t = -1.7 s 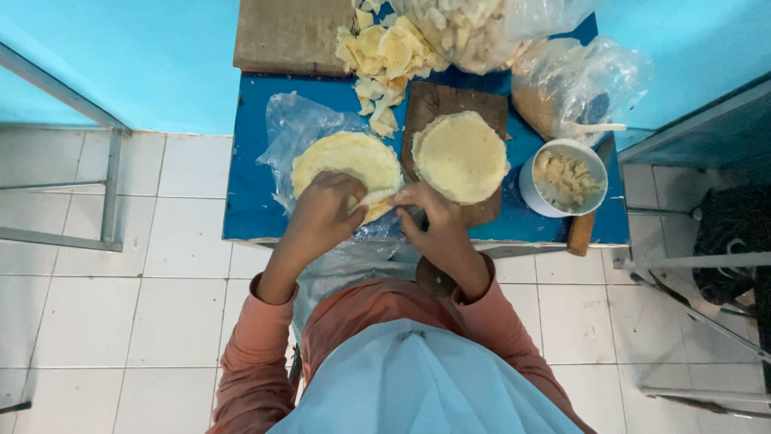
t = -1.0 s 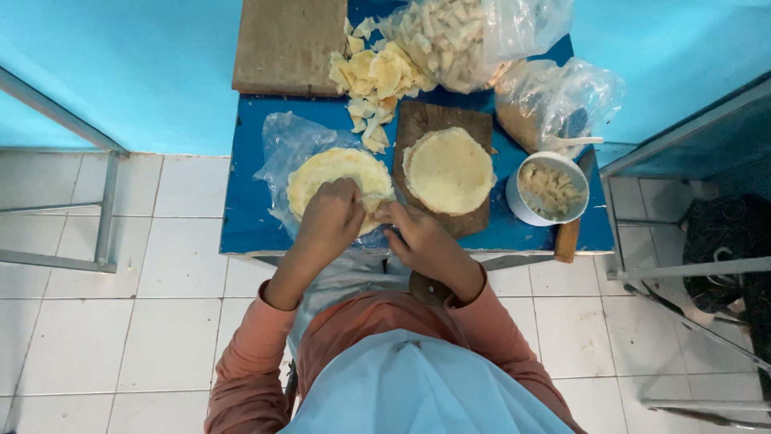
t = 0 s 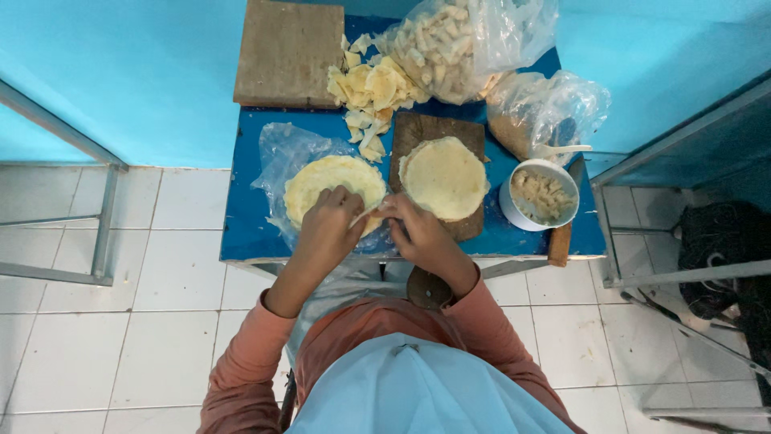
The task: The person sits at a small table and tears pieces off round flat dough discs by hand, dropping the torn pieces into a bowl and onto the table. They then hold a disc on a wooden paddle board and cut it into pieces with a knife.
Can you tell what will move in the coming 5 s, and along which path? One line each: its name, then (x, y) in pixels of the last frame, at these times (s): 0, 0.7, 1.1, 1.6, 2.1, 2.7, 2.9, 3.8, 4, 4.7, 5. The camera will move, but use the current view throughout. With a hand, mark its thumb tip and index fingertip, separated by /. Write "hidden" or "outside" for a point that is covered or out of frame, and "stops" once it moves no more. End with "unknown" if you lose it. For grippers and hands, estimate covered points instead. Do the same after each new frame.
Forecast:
thin round dough disc: (336, 184) (332, 177) (330, 176) (307, 180) (271, 155) (308, 190) (399, 215) (400, 219) (400, 223) (403, 229) (398, 233)
left hand: (364, 220)/(360, 208) (340, 194)/(334, 184) (348, 198)/(342, 189) (297, 167)/(289, 162) (251, 134)/(251, 126) (306, 180)/(309, 157) (384, 204)/(381, 183) (385, 235)/(394, 215) (384, 235)/(391, 226) (398, 250)/(399, 252) (371, 265)/(387, 243)
right hand: (392, 223)/(386, 203) (379, 225)/(373, 198) (384, 216)/(375, 189) (384, 217)/(372, 190) (382, 216)/(372, 192) (390, 225)/(410, 159) (420, 219)/(455, 164) (402, 254)/(422, 228) (402, 252)/(425, 226) (411, 247)/(435, 228) (429, 224)/(443, 188)

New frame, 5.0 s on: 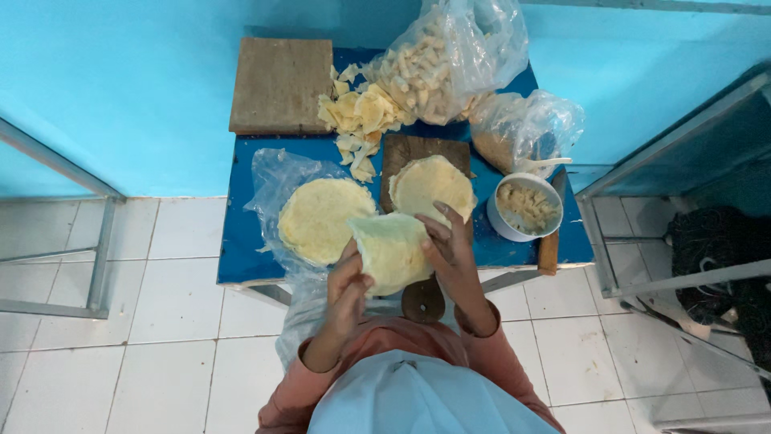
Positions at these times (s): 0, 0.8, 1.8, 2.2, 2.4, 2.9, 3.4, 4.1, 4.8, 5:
thin round dough disc: (393, 251) (423, 246) (422, 256) (412, 259) (405, 263) (418, 275) (401, 283) (403, 283) (401, 273) (402, 275)
left hand: (368, 284)/(382, 261) (400, 263)/(396, 252) (409, 268)/(415, 261) (404, 267)/(397, 257) (397, 258)/(386, 260) (408, 274)/(399, 270) (401, 268)/(395, 259) (390, 275)/(391, 263) (399, 274)/(396, 265) (400, 274)/(399, 266)
right hand: (423, 241)/(435, 205) (437, 235)/(467, 185) (425, 267)/(458, 233) (424, 267)/(444, 238) (432, 259)/(450, 237) (419, 265)/(442, 219) (419, 274)/(431, 243) (425, 267)/(451, 217) (417, 289)/(434, 234) (405, 283)/(433, 239)

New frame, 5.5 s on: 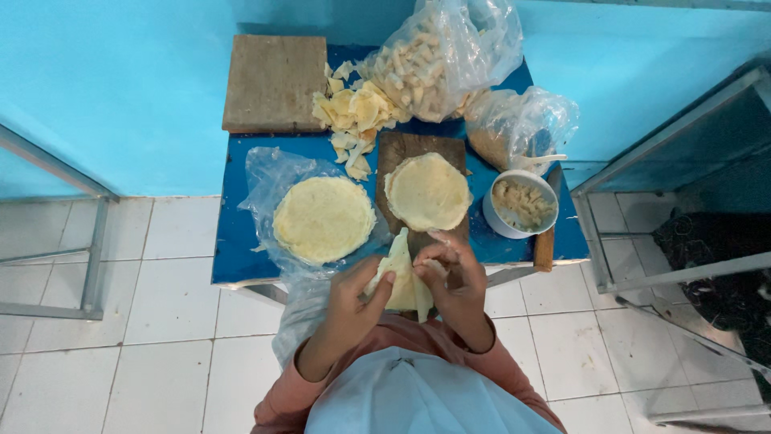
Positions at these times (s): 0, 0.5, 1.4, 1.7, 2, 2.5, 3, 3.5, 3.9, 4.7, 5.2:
thin round dough disc: (400, 277) (401, 281) (400, 281) (397, 275) (397, 278) (399, 257) (399, 258) (395, 255) (381, 255) (387, 239) (389, 271)
left hand: (392, 272)/(391, 262) (395, 274)/(393, 269) (396, 274)/(390, 269) (393, 269)/(385, 265) (393, 273)/(387, 267) (375, 263)/(382, 226) (383, 262)/(377, 244) (384, 266)/(368, 229) (394, 271)/(359, 216) (395, 278)/(367, 214) (375, 251)/(382, 244)
right hand: (414, 268)/(434, 232) (418, 265)/(436, 240) (409, 269)/(427, 234) (417, 264)/(423, 229) (409, 269)/(427, 226) (411, 266)/(434, 205) (411, 264)/(429, 224) (411, 268)/(430, 223) (411, 265)/(422, 224) (428, 265)/(430, 223) (427, 285)/(429, 239)

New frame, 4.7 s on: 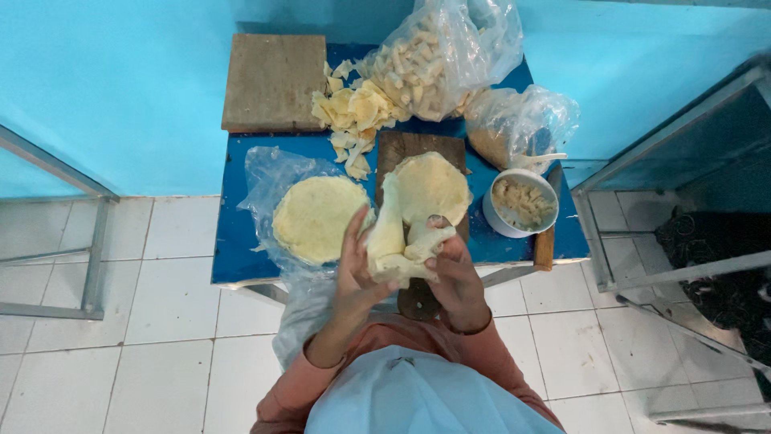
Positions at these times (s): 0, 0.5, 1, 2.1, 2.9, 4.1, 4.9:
thin round dough disc: (388, 239) (390, 270) (359, 240) (311, 259) (313, 261) (376, 279) (403, 248)
thin round dough disc: hidden hidden (428, 259) (425, 192) (422, 192) (428, 189) (428, 189)
left hand: (395, 277)/(368, 214) (375, 250)/(383, 243) (333, 235)/(335, 217) (288, 240)/(295, 219) (292, 244)/(300, 222) (356, 270)/(370, 247) (392, 248)/(393, 245)
right hand: (429, 264)/(430, 222) (428, 284)/(430, 239) (441, 289)/(438, 246) (444, 216)/(433, 180) (450, 187)/(438, 142) (403, 257)/(409, 208) (428, 238)/(478, 188)

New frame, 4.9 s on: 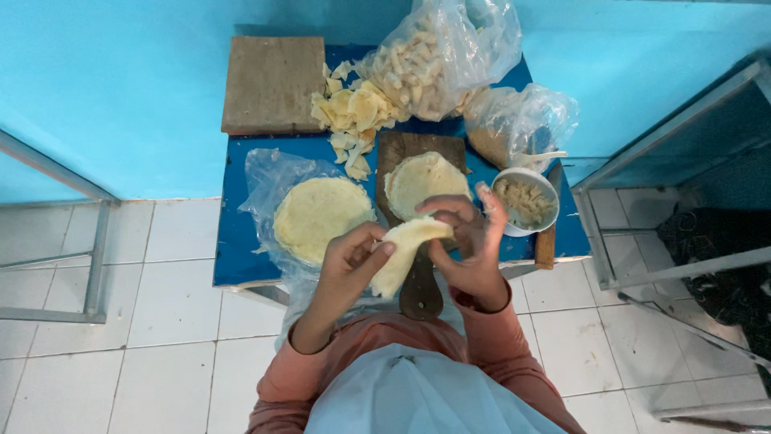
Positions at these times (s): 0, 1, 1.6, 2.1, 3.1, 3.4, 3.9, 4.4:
thin round dough disc: (404, 250) (407, 255) (413, 260) (415, 259) (403, 267) (404, 276) (407, 270) (396, 270)
left hand: (393, 249)/(394, 246) (406, 256)/(397, 249) (403, 255)/(396, 251) (405, 258)/(395, 257) (391, 253)/(381, 250) (399, 259)/(385, 257) (402, 263)/(386, 254) (386, 261)/(374, 254)
right hand: (429, 239)/(479, 188) (418, 255)/(442, 202) (419, 247)/(440, 210) (406, 265)/(429, 208) (407, 261)/(428, 205) (405, 268)/(424, 222) (409, 267)/(421, 226) (400, 268)/(421, 211)

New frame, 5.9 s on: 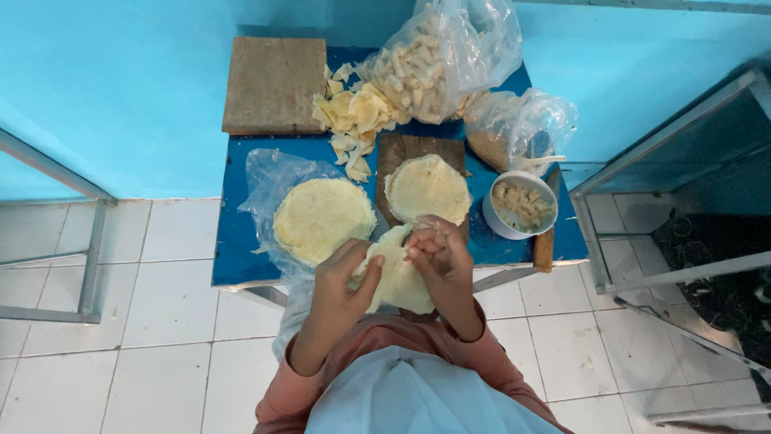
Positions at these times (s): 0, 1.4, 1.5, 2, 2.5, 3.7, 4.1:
thin round dough disc: (399, 270) (436, 258) (472, 278) (454, 305) (449, 299) (383, 255) (399, 248)
thin round dough disc: hidden (267, 228) (289, 225) (415, 201) (414, 198) (426, 193) (426, 193)
left hand: (380, 259)/(375, 254) (268, 205)/(257, 200) (294, 196)/(286, 183) (417, 168)/(420, 157) (410, 154)/(408, 140) (383, 230)/(376, 230) (389, 236)/(391, 231)
right hand: (409, 251)/(421, 217) (464, 249)/(487, 216) (470, 271)/(491, 234) (474, 303)/(486, 265) (468, 288)/(481, 252) (404, 263)/(432, 226) (415, 251)/(433, 221)

